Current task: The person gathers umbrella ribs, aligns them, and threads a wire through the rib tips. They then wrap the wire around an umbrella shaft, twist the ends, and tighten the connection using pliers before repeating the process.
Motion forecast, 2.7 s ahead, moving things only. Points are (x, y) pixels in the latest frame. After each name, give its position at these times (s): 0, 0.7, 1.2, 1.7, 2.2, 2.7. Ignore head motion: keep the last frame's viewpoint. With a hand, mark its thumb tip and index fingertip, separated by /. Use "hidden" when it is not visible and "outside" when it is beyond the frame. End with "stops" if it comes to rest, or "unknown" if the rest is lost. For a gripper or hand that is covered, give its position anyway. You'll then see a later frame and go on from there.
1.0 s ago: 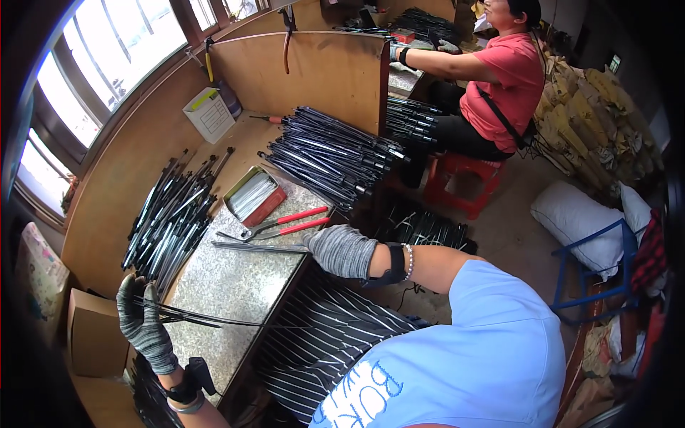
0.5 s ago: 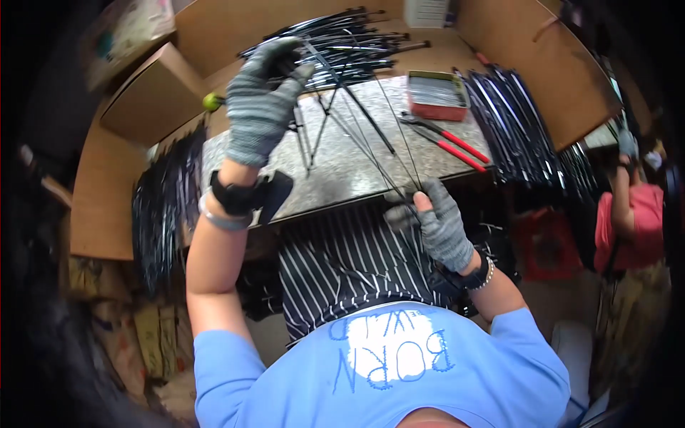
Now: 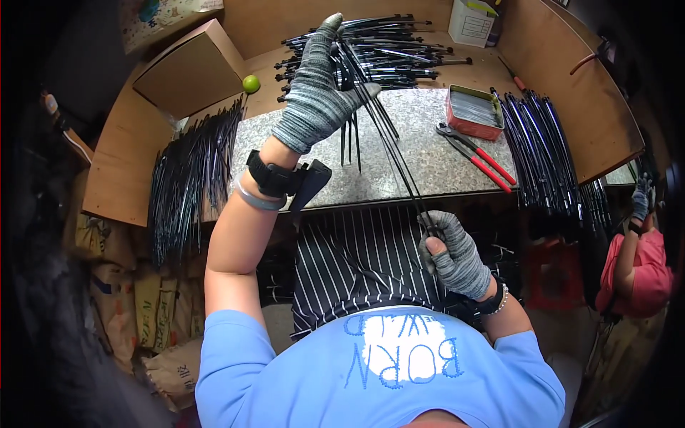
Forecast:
left hand: (374, 82)/(344, 20) (374, 83)/(369, 34) (374, 76)/(359, 39) (370, 82)/(356, 50) (380, 87)/(348, 53) (369, 84)/(324, 58)
right hand: (428, 239)/(421, 222) (422, 196)/(419, 172) (404, 205)/(390, 194) (409, 213)/(393, 201) (421, 214)/(404, 199) (417, 213)/(399, 198)

